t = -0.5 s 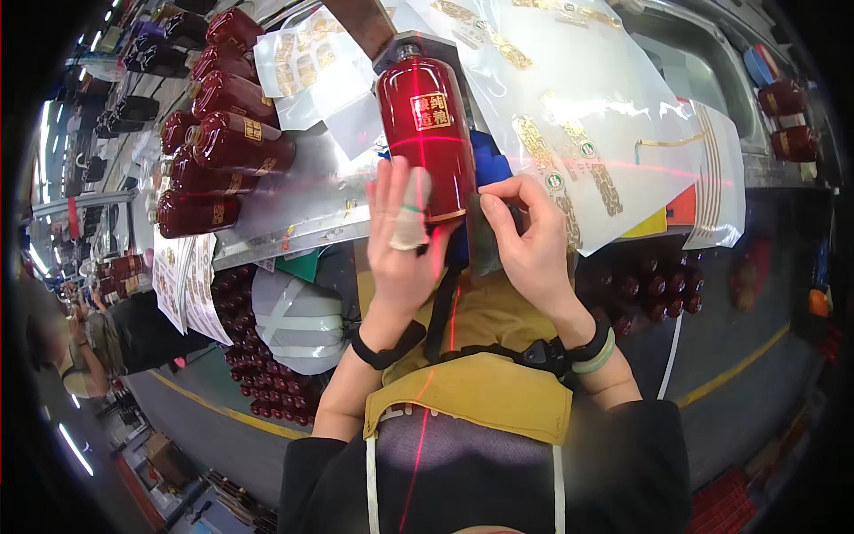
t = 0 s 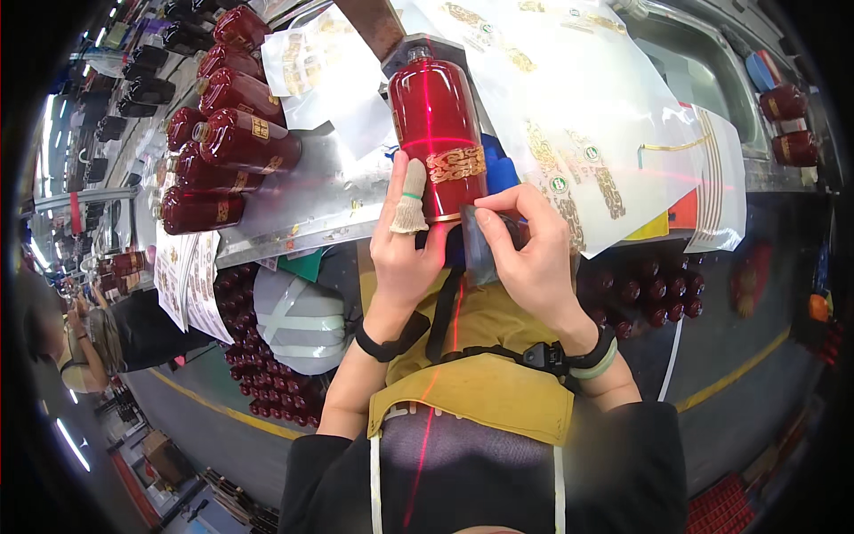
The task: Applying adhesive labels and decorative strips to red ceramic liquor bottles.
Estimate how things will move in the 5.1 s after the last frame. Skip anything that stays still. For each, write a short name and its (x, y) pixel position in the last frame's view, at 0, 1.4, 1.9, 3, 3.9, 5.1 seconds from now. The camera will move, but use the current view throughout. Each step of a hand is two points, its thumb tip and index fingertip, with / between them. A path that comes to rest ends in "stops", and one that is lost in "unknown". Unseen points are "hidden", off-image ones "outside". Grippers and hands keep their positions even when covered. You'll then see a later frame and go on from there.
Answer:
red ceramic bottle with gold labels: (438, 136) (657, 294) (656, 284) hidden hidden hidden
red ceramic bottle with gold labels: (794, 148) (794, 148) (794, 148) (794, 148) (787, 149) (624, 32)
red ceramic bottle with gold labels: (782, 104) (782, 104) (782, 104) (782, 104) (781, 107) (558, 7)
dark flat scraper card: (478, 246) (734, 334) hidden hidden hidden hidden
left hand: (440, 214)/(415, 161) (609, 353)/(657, 223) (453, 189)/(459, 152) (432, 179)/(440, 151) (371, 172)/(372, 147) (350, 214)/(352, 187)
right hand: (484, 215)/(486, 210) (699, 311)/(711, 302) (662, 291)/(665, 291) (798, 217)/(801, 210) (799, 112)/(802, 105) outside

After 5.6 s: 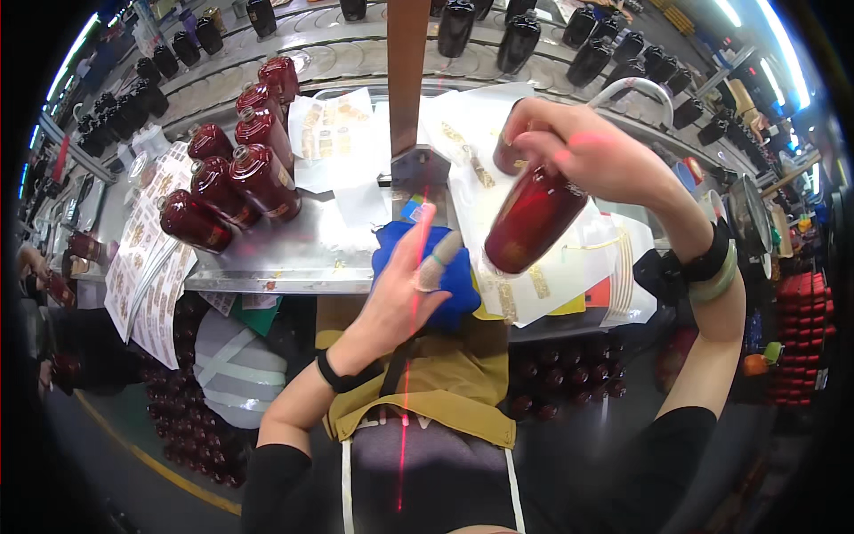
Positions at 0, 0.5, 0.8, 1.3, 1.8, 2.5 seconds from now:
red ceramic bottle with gold labels: (536, 216) (440, 245) (425, 238) (420, 224) (419, 223) (429, 201)
thin gold decorative strip: (589, 247) (589, 247) (589, 247) (589, 247) (588, 247) (471, 256)
left hand: (447, 300)/(450, 228) (460, 271)/(430, 216) (430, 210)/(434, 216) (412, 224)/(394, 195) (393, 245)/(373, 210) (459, 255)/(453, 223)
right hand: (524, 137)/(520, 137) (413, 150)/(410, 155) (529, 149)/(508, 158) (590, 244)/(588, 245) (607, 243)/(610, 243) (498, 275)/(479, 256)

